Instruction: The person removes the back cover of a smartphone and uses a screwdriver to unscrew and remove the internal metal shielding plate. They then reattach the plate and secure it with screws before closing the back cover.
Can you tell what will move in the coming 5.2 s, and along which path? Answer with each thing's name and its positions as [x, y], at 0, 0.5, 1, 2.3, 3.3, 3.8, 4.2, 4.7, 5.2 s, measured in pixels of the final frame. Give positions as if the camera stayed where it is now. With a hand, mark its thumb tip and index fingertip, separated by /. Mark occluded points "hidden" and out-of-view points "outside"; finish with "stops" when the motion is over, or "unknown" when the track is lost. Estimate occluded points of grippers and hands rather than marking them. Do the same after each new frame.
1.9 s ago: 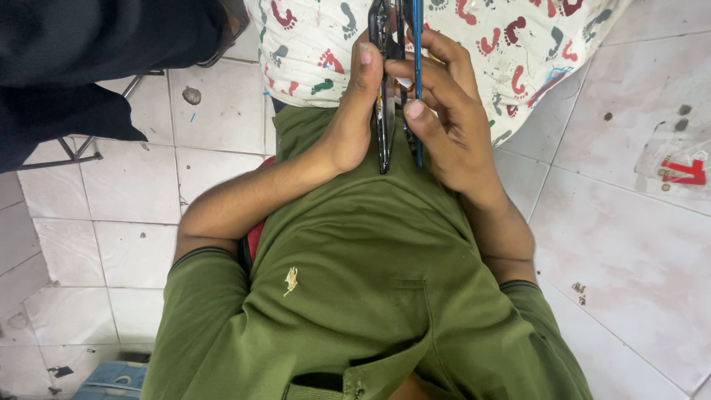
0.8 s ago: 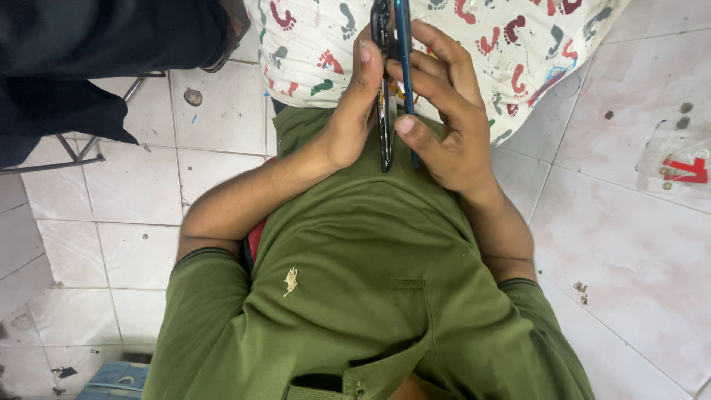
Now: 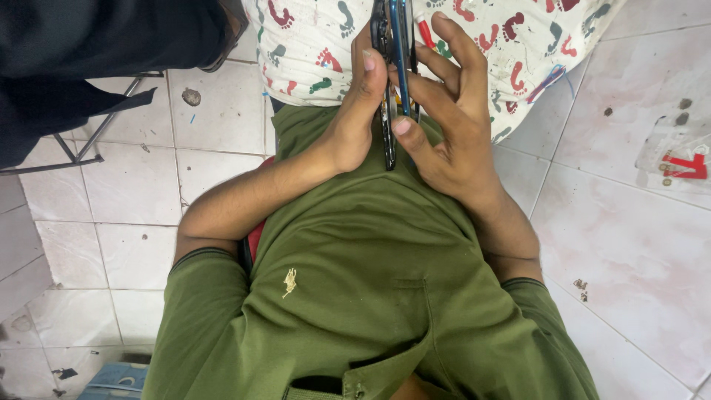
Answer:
smartphone with exposed battery: [388, 80] [372, 62] [371, 60] [339, 62] [337, 54] [340, 76] [405, 157] [406, 128] [410, 149]
blue phone frame: [403, 67] [370, 60] [366, 57] hidden hidden hidden hidden hidden hidden
left hand: [363, 63]/[397, 33] [332, 40]/[395, 24] [372, 50]/[398, 21] [302, 33]/[382, 28] [276, 25]/outside [309, 57]/[389, 27] [398, 176]/[414, 159] [404, 151]/[424, 133] [411, 169]/[416, 144]
right hand: [399, 123]/[402, 82] [378, 122]/[398, 58] [363, 119]/[359, 85] [427, 106]/[407, 101] [387, 148]/[408, 100] [421, 124]/[412, 127] [437, 172]/[433, 111] [441, 125]/[428, 98] [394, 158]/[415, 133]

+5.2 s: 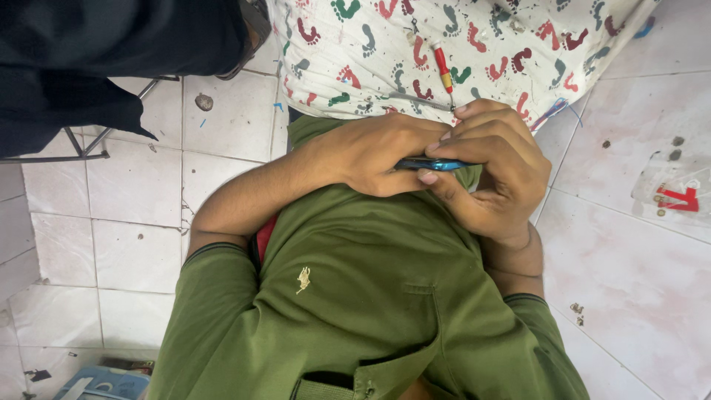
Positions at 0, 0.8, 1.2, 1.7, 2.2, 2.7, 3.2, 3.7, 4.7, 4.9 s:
smartphone with exposed battery: [431, 164] [471, 135] [443, 105] [428, 95] [428, 95] [424, 86] [432, 76] [383, 68] [396, 112] [390, 111]
left hand: [428, 183]/[434, 160] [444, 145]/[460, 125] [419, 80]/[433, 80] [400, 83]/[419, 76] [391, 101]/[414, 85] [390, 90]/[412, 63] [388, 49]/[422, 48] [371, 112]/[416, 54] [388, 178]/[413, 87] [384, 178]/[410, 84]
right hand: [419, 171]/[440, 149] [488, 132]/[502, 116] [514, 96]/[498, 77] [466, 96]/[454, 78] [437, 121]/[436, 95] [424, 135]/[419, 106] [440, 114]/[450, 88] [406, 139]/[424, 108] [389, 169]/[409, 142] [389, 175]/[409, 142]

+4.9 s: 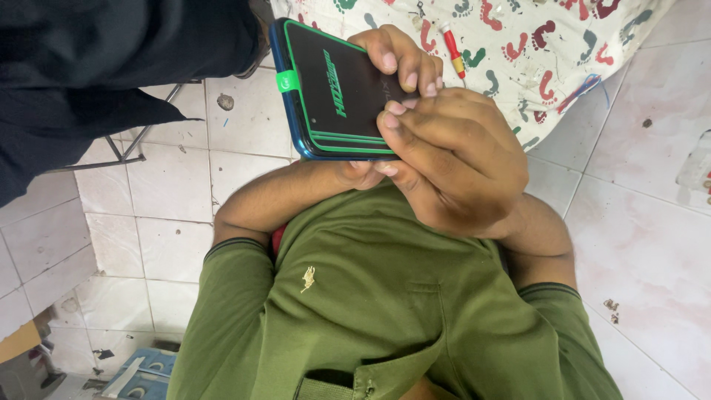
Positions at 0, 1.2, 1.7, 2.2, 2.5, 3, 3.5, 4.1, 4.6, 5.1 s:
smartphone with exposed battery: [367, 96] [335, 33] [392, 59] [426, 106] [398, 142] [370, 124] [353, 96] [353, 102] [344, 80] [323, 63]
left hand: [363, 168]/[388, 63] [258, 26]/[361, 1] [342, 12]/[426, 31] [405, 146]/[380, 106] [385, 153]/[390, 109] [346, 123]/[372, 103] [317, 70]/[351, 73] [356, 96]/[358, 88] [309, 56]/[343, 58] [266, 2]/[296, 16]
right hand: [374, 164]/[389, 127] [390, 147]/[409, 111] [406, 121]/[421, 106] [422, 132]/[455, 105] [406, 185]/[425, 137] [379, 172]/[391, 139] [374, 153]/[382, 114] [357, 150]/[373, 110] [368, 135]/[375, 99] [382, 141]/[387, 115]

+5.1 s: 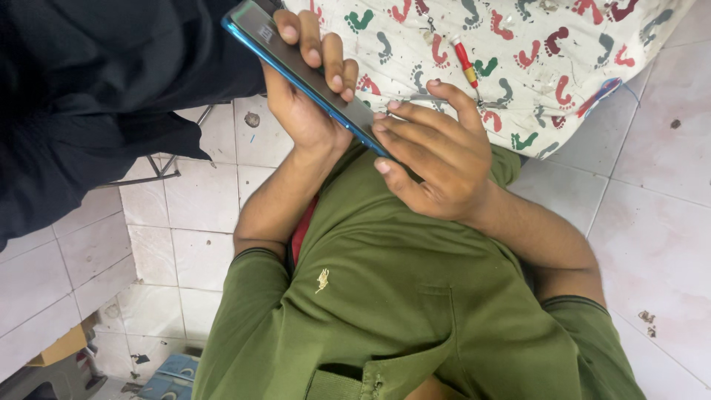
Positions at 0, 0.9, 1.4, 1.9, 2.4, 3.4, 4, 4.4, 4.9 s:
smartphone with exposed battery: [322, 89] [406, 124] [432, 83] [425, 92] [409, 96] [384, 63] [363, 62] [394, 83] [417, 94]
red and yellow screwdriver: [467, 67] [467, 67] [467, 67] [467, 67] [467, 67] [467, 67] [460, 63] [583, 28] [547, 94]
left hand: [270, 39]/[298, 49] [405, 74]/[414, 42] [340, 67]/[421, 53] [396, 78]/[420, 51] [392, 80]/[411, 61] [341, 27]/[397, 20] [319, 23]/[354, 13] [409, 79]/[418, 69] [447, 127]/[446, 99]
right hand: [380, 157]/[383, 132] [428, 169]/[418, 120] [451, 107]/[471, 85] [458, 110]/[484, 91] [439, 118]/[460, 90] [396, 143]/[406, 92] [449, 75]/[458, 34] [565, 35]/outside [519, 96]/[635, 81]

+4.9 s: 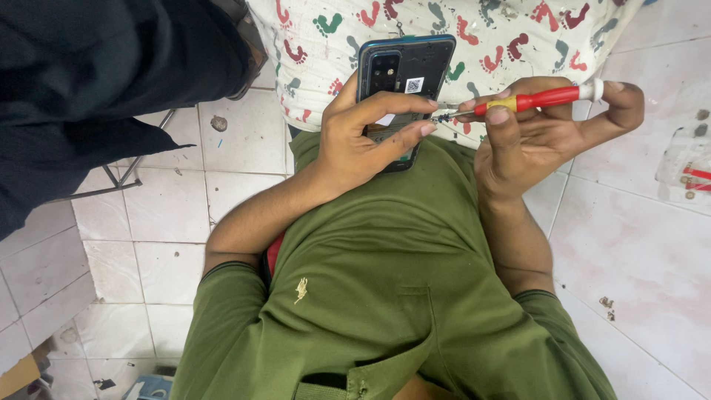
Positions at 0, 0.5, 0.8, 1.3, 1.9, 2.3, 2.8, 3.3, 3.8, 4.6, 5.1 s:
red and yellow screwdriver: [522, 102] [512, 110] [511, 113] [508, 122] [490, 138] [483, 146] [436, 175] [415, 172] [412, 163] [503, 129] [502, 138]
left hand: [429, 132]/[428, 106] [417, 122]/[414, 111] [416, 117]/[415, 111] [411, 115]/[411, 117] [411, 104]/[406, 107] [351, 62]/[417, 38] [351, 58]/[410, 38] [349, 57]/[404, 44] [349, 54]/[405, 46] [414, 134]/[414, 123] [411, 130]/[404, 122]
right hand: [495, 103]/[597, 92] [485, 108]/[591, 104] [483, 112]/[587, 110] [481, 124]/[588, 116] [461, 137]/[536, 160] [462, 140]/[532, 132] [429, 173]/[476, 167] [413, 172]/[451, 159] [409, 169]/[441, 153] [489, 129]/[578, 116] [485, 139]/[563, 134]

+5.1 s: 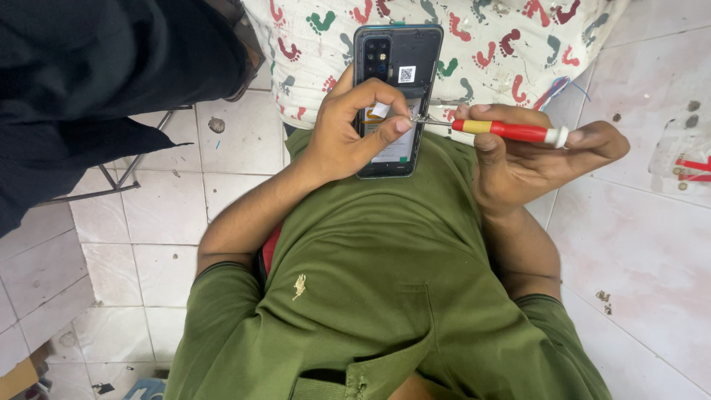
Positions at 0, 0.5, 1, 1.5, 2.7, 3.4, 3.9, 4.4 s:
smartphone with exposed battery: [393, 100] [392, 95] [390, 97] [391, 99] [396, 96] [384, 80] [390, 85] [395, 89]
red and yellow screwdriver: [497, 129] [490, 100] [416, 145] [396, 150] [386, 169] [431, 112] [436, 101] [435, 95]
left hand: [408, 125]/[400, 118] [402, 118]/[410, 74] [330, 60]/[404, 37] [321, 39]/[409, 38] [327, 45]/[409, 36] [306, 118]/[372, 42] [359, 143]/[386, 52] [347, 141]/[397, 57]
right hand: [481, 133]/[557, 128] [476, 103]/[566, 93] [398, 152]/[459, 136] [386, 162]/[432, 144] [367, 183]/[412, 183] [415, 122]/[414, 119] [427, 110]/[418, 100] [428, 102]/[419, 86]

